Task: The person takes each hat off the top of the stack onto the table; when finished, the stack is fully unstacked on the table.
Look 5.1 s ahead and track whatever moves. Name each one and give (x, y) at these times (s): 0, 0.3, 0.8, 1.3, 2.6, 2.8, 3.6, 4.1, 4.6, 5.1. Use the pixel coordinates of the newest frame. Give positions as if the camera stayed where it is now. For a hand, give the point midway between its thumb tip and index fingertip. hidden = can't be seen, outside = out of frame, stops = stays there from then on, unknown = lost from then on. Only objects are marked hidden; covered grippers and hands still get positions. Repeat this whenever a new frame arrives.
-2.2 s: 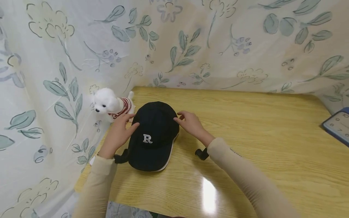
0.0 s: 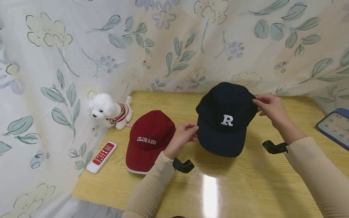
red Colorado cap: (149, 141) (149, 141) (149, 141) (149, 141) (149, 141) (149, 141) (141, 132) (146, 110) (186, 107) (195, 109)
left hand: (200, 128) (207, 132) (210, 133) (209, 131) (124, 138) (123, 152) (125, 153) (132, 130) (171, 120) (180, 126)
right hand: (255, 99) (256, 104) (252, 108) (249, 109) (183, 108) (174, 119) (171, 119) (180, 94) (212, 92) (216, 95)

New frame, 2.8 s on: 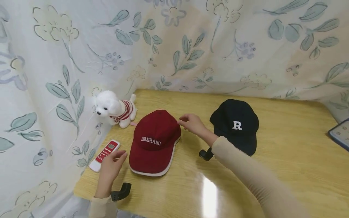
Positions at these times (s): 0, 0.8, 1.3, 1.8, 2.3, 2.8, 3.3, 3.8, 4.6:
red Colorado cap: (154, 142) (153, 139) (162, 114) (197, 109) (203, 112) (200, 117) stops
left hand: (127, 152) (129, 153) (138, 130) (177, 121) (186, 127) (187, 130) (191, 133) (183, 131) (131, 157)
right hand: (180, 120) (177, 120) (188, 94) (220, 93) (224, 97) (223, 102) (223, 104) (215, 94) (166, 117)

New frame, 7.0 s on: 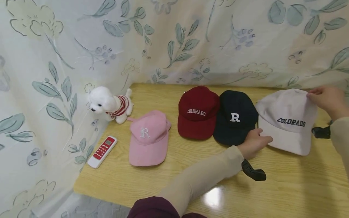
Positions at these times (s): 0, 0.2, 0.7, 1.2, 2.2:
pink cap with R: (149, 138) (149, 138) (149, 138) (148, 138) (155, 114)
right hand: (314, 91) (300, 79) (189, 99) (156, 115) (166, 90)

